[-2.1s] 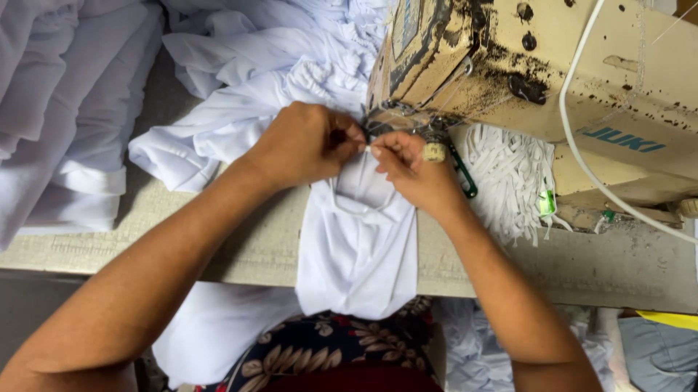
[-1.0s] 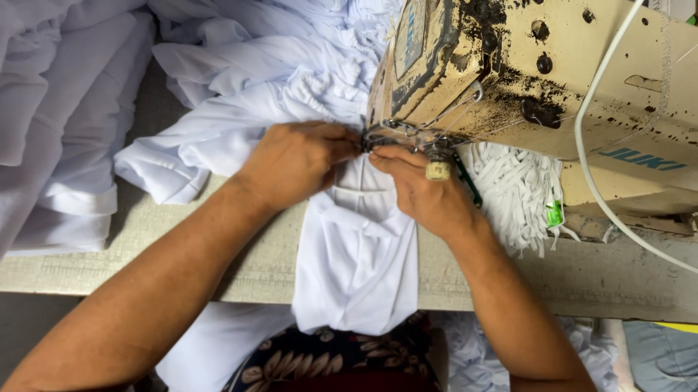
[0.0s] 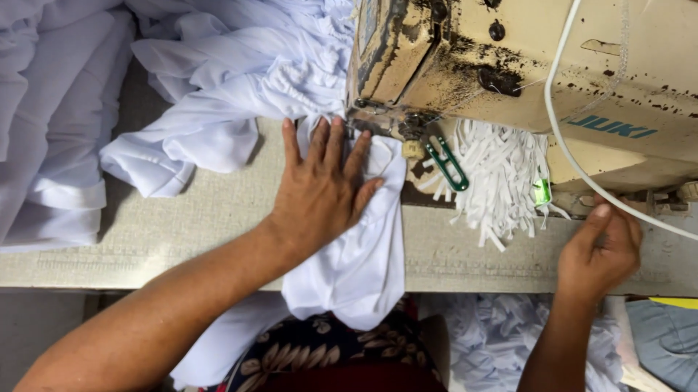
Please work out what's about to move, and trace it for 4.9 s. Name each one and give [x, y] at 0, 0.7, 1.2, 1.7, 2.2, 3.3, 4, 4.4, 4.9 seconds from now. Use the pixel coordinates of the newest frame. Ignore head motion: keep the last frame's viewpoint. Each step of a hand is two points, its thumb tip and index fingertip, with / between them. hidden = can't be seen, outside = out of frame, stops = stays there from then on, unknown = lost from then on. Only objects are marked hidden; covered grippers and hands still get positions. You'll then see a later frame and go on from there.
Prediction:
white fabric sleeve: [349, 234] [296, 245] [295, 243] [301, 223] [215, 210] [221, 209] [224, 183] [235, 187] [247, 203]
green thread snips: [445, 163] [446, 142] [399, 142] [449, 172] stops
left hand: [383, 185]/[370, 131] [339, 167]/[346, 160] [341, 164]/[364, 153] [327, 263]/[340, 233] [341, 191]/[342, 172] [332, 201]/[351, 185] [313, 211]/[305, 202] [347, 240]/[328, 243] [359, 283]/[334, 274]
right hand: [614, 206]/[605, 202] [455, 139]/[452, 134] [386, 151]/[402, 151] [355, 210]/[367, 188] [324, 284]/[330, 277] [352, 254]/[345, 247] [339, 214]/[336, 182] [362, 267]/[359, 267] [356, 278]/[347, 266]

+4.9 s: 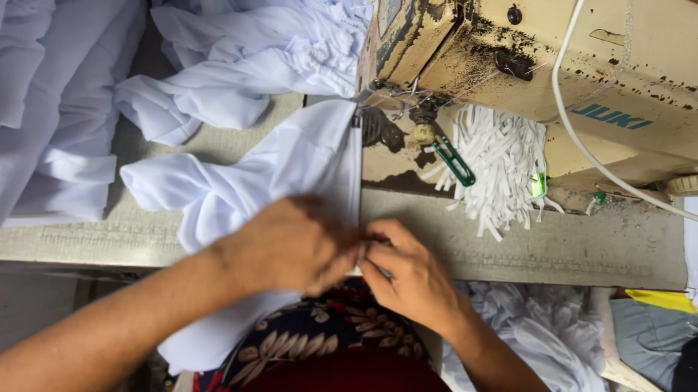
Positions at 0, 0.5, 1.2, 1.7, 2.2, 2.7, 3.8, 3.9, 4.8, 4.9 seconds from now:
white fabric sleeve: [256, 180] [237, 165] [251, 177] [268, 190] [258, 161] [257, 142] [258, 152] [258, 158] [256, 131] [248, 131]
left hand: [365, 260]/[339, 252] [336, 163]/[345, 154] [369, 187]/[356, 163] [344, 287]/[357, 269] [346, 189]/[363, 172] [311, 199]/[307, 193] [326, 209]/[318, 205] [342, 221]/[322, 213] [281, 124]/[286, 106] [259, 165]/[270, 130]
right hand: [360, 259]/[352, 246] [357, 190]/[349, 191] [325, 272]/[332, 261] [362, 257]/[353, 230] [354, 229]/[343, 225] [362, 185]/[349, 168] [348, 205]/[339, 203] [345, 238]/[335, 237] [314, 286]/[303, 225] [324, 367]/[296, 331]

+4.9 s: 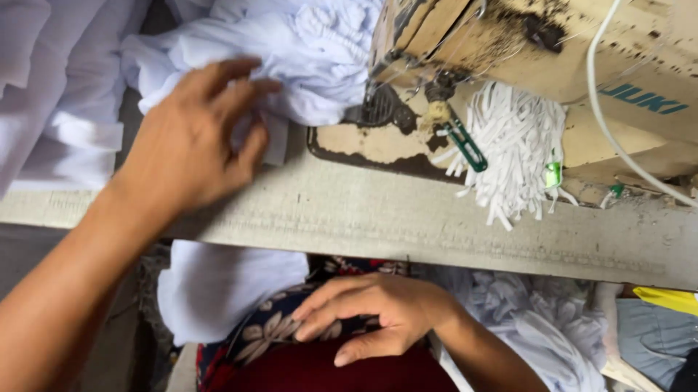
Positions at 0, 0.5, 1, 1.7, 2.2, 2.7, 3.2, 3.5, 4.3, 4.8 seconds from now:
white fabric sleeve: [224, 289] [222, 275] [253, 270] [279, 304] [289, 296] [237, 299] [350, 260] [372, 221] [363, 190] [363, 188]
left hand: [266, 132]/[279, 96] [296, 267]/[282, 246] [212, 238]/[233, 241] [317, 357]/[331, 337] [296, 356]/[337, 313] [118, 321]/[142, 249] [361, 306]/[352, 241] [365, 154]/[353, 165] [349, 77]/[358, 80] [317, 251]/[346, 225]
right hand: [327, 338]/[300, 302] [298, 281]/[291, 252] [305, 249]/[307, 238] [291, 311]/[273, 299] [344, 292]/[310, 274] [357, 312]/[339, 300] [374, 273]/[366, 255] [403, 161]/[409, 172] [464, 85]/[475, 103] [407, 227]/[399, 218]

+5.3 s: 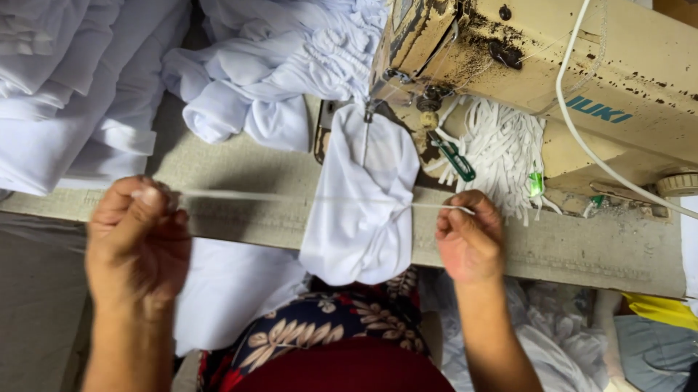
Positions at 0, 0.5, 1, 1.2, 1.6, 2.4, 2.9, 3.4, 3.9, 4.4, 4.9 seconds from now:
white fabric sleeve: [360, 198] [360, 198] [360, 198] [360, 198] [359, 212] [359, 211] [356, 213] [357, 204] [355, 206] [309, 207] [305, 206]
green thread snips: [455, 158] [455, 158] [455, 158] [455, 158] [455, 158] [455, 158] [455, 158] [455, 158] [455, 158] [458, 125] [405, 127]
white elastic strip: [311, 200] [343, 255] [321, 246] [336, 235] [361, 187] [355, 168] [359, 162] [357, 150] [356, 137] [354, 123] [357, 124]
left hand: [172, 197]/[163, 185] [322, 207]/[324, 186] [344, 208]/[352, 180] [358, 180]/[366, 161] [363, 127]/[356, 131] [344, 135]/[364, 135] [349, 117]/[356, 122] [398, 156]/[386, 108] [390, 157]/[388, 114] [355, 142]/[368, 134] [359, 140]/[379, 129]
right hand: [446, 215]/[448, 205] [392, 219]/[384, 214] [340, 214]/[342, 204] [362, 180]/[357, 175] [373, 139]/[372, 132] [388, 141]/[369, 141] [389, 130]/[372, 125] [620, 175]/[609, 178] [496, 163]/[502, 158] [462, 128]/[461, 124] [392, 139]/[406, 131]

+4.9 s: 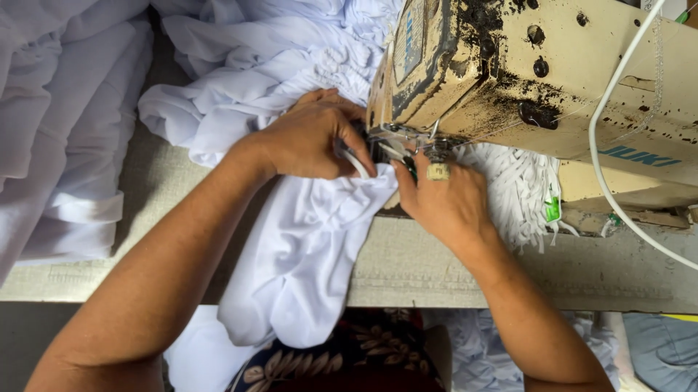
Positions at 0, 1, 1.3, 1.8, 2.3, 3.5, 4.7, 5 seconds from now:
white fabric sleeve: [303, 250] [271, 223] [230, 230] [240, 239] [223, 230] [227, 230] [214, 222] [254, 213]
green thread snips: [409, 156] [468, 190] stops
white elastic strip: [356, 163] [331, 160] hidden hidden hidden hidden hidden hidden
left hand: [359, 180]/[380, 167] [195, 230]/[230, 207] [365, 203]/[361, 184] [352, 330]/[372, 297] [343, 226]/[374, 209] [376, 230]/[348, 228] [336, 168]/[340, 158] [318, 205]/[324, 191]
right hand: [395, 168]/[409, 157] [348, 273]/[349, 262] [342, 295]/[355, 290] [373, 295]/[364, 267] [361, 275]/[356, 267] [373, 284]/[372, 289] [364, 190]/[351, 187] [356, 212]/[357, 194]

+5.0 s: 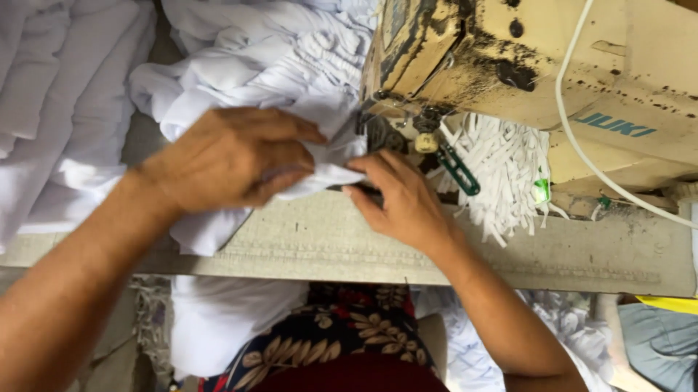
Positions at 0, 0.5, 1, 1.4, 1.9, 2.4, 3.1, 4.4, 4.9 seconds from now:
white fabric sleeve: [245, 174] [240, 183] [256, 191] [242, 180] [245, 158] [246, 178] [253, 160] [250, 143] [250, 143]
white fabric sleeve: [227, 316] [227, 316] [227, 316] [227, 316] [227, 316] [227, 316] [227, 316] [227, 316] [222, 351]
left hand: [308, 176]/[315, 164] [366, 214]/[343, 205] [358, 278]/[340, 267] [342, 193]/[357, 181] [312, 212]/[309, 207] [335, 207]/[360, 195] [340, 231]/[323, 221] [299, 322]/[310, 311] [296, 296]/[291, 284]
right hand: [347, 191]/[347, 172] [359, 270]/[361, 261] [364, 268]/[355, 259] [354, 244]/[342, 241] [359, 185]/[349, 173] [353, 269]/[347, 260] [355, 225]/[346, 226] [311, 301]/[310, 289] [289, 320]/[293, 281]

